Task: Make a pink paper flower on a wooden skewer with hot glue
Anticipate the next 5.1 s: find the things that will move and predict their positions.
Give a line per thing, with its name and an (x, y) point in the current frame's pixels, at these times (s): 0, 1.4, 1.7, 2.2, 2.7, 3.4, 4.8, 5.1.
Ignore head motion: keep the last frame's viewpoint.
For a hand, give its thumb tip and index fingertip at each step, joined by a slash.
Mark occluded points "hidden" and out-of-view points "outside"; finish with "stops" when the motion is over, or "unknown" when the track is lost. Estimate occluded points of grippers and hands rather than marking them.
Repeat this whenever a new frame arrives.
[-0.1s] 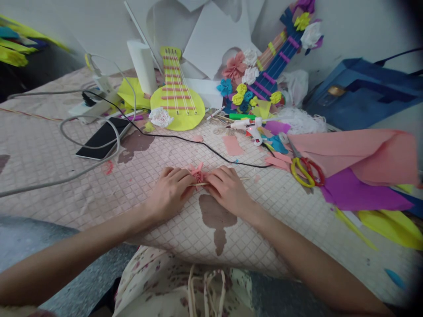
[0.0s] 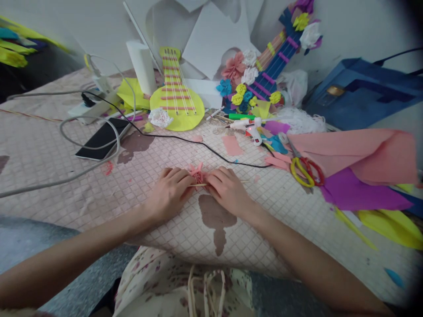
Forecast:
wooden skewer: (218, 182) (229, 181) (227, 181) (227, 182) (228, 183) (227, 183) (224, 184) (224, 185)
left hand: (195, 187)/(196, 186) (201, 186)/(202, 184) (197, 185)/(197, 185) (196, 185)/(197, 184) (197, 188)/(200, 186) (198, 188)/(199, 186) (199, 193)/(199, 192) (198, 195)/(198, 194)
right hand: (207, 186)/(206, 185) (207, 188)/(204, 183) (204, 188)/(204, 188) (204, 187)/(201, 188) (203, 188)/(200, 186) (205, 187)/(201, 187) (204, 192)/(204, 193) (203, 194)/(203, 193)

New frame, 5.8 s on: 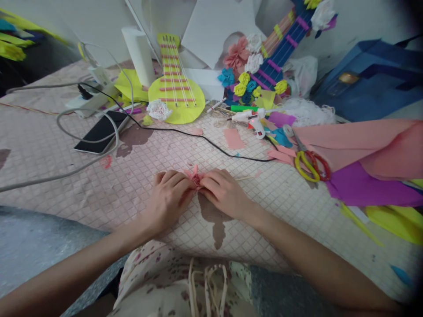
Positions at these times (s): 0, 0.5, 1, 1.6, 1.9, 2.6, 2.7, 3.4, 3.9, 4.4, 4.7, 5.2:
pink paper flower: (196, 178) (196, 180) (198, 181) (199, 182) (199, 182) (200, 186) (200, 186) (198, 189) stops
right hand: (202, 189)/(200, 189) (204, 189)/(200, 189) (204, 189)/(201, 189) (201, 191)/(206, 198) (201, 191)/(207, 195) (206, 190)/(206, 190) (206, 190)/(205, 190) (205, 194)/(203, 194) (204, 195)/(203, 195) (206, 194)/(202, 193) (205, 196)/(202, 197) (204, 196)/(202, 197)

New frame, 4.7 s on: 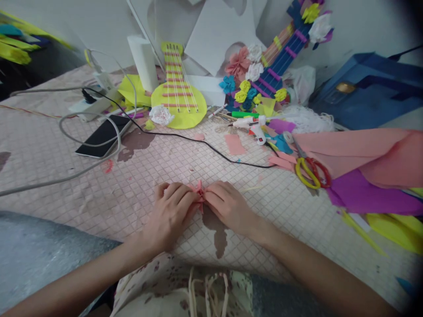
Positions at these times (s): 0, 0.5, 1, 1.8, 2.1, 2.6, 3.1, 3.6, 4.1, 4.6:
pink paper flower: (200, 195) (200, 195) (201, 195) (200, 199) (200, 199) (203, 200) (201, 198) (203, 200) (202, 199) (210, 189)
wooden skewer: (227, 194) (228, 195) (226, 200) (232, 206) (231, 205) (231, 203) (232, 207) (254, 191) (232, 193) (223, 184)
left hand: (198, 204)/(200, 202) (197, 203)/(200, 201) (197, 207)/(199, 205) (198, 207)/(199, 208) (199, 208)/(200, 206) (200, 208)/(201, 207) (198, 209)/(199, 209) (199, 211)/(197, 207) (196, 206)/(201, 197) (196, 186)/(200, 184)
right hand: (206, 202)/(204, 204) (206, 203)/(204, 203) (218, 204)/(217, 205) (206, 210)/(203, 209) (206, 208)/(204, 208) (208, 208)/(206, 209) (239, 209)/(235, 210) (252, 192)/(252, 194) (227, 203)/(232, 202) (228, 190)/(230, 195)

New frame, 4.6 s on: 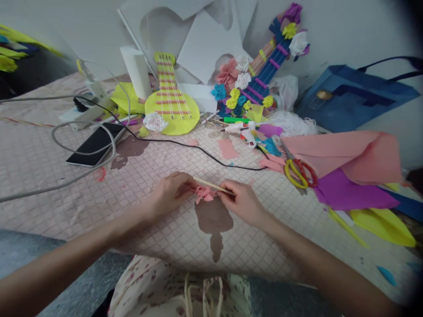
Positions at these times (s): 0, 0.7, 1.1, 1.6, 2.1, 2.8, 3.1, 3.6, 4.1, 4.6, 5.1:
pink paper flower: (204, 193) (215, 182) (215, 183) (213, 184) (212, 183) (214, 184) stops
wooden skewer: (217, 188) (228, 175) (220, 177) (224, 181) (216, 196) (229, 191) (230, 192) (236, 195) stops
left hand: (191, 190)/(194, 189) (205, 180)/(209, 177) (207, 177)/(210, 179) (206, 177)/(207, 178) (204, 177)/(205, 179) (212, 193)/(215, 186) (211, 191)/(219, 188) (212, 190)/(214, 189) stops
right hand: (222, 193)/(224, 198) (228, 181)/(231, 188) (221, 185)/(218, 182) (224, 190)/(223, 191) (217, 204)/(215, 198) (230, 193)/(228, 194) (230, 194)/(228, 195) (228, 194)/(227, 196) (224, 193)/(223, 195) (216, 194)/(215, 186) (217, 194)/(218, 190)

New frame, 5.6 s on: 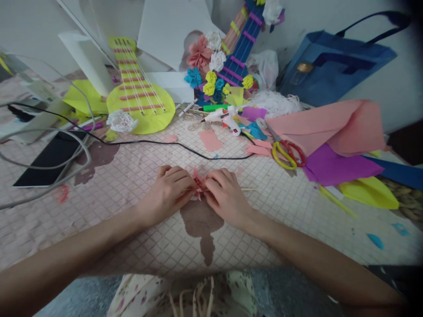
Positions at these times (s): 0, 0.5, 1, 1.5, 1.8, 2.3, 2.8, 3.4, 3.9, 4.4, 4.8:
wooden skewer: (223, 189) (220, 192) (222, 194) (221, 193) (219, 194) (220, 199) (220, 201) stops
left hand: (196, 190)/(196, 192) (195, 191)/(195, 190) (194, 194)/(198, 194) (195, 195)/(197, 196) (197, 196)/(196, 194) (197, 198)/(196, 195) stops
right hand: (207, 191)/(204, 190) (205, 192)/(202, 193) (204, 192)/(202, 192) (203, 193)/(201, 193) (203, 195)/(203, 196) (202, 198)/(206, 199) (199, 200)/(204, 201) (201, 199)/(203, 200) (201, 201)/(203, 201) (198, 206)/(204, 204) (199, 201)/(201, 201)

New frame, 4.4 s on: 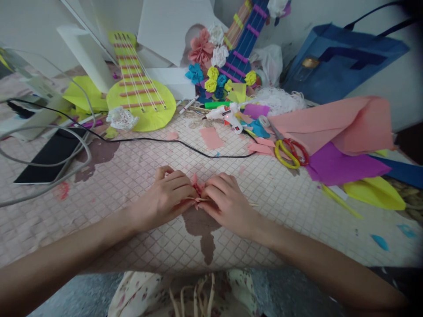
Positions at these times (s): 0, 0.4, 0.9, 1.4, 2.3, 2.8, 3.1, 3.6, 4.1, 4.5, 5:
wooden skewer: (221, 202) (222, 202) (223, 201) (222, 196) (223, 196) (222, 195) (221, 195) (224, 198) (222, 195) (221, 195) (247, 161)
right hand: (198, 205)/(205, 202) (200, 200)/(201, 200) (201, 200)/(203, 201) (202, 200)/(201, 201) (202, 199)/(202, 199) (202, 198)/(203, 200) (201, 198)/(202, 198) (199, 199)/(199, 199) (212, 196)/(214, 194) (210, 198)/(210, 197) (251, 165)/(250, 165)

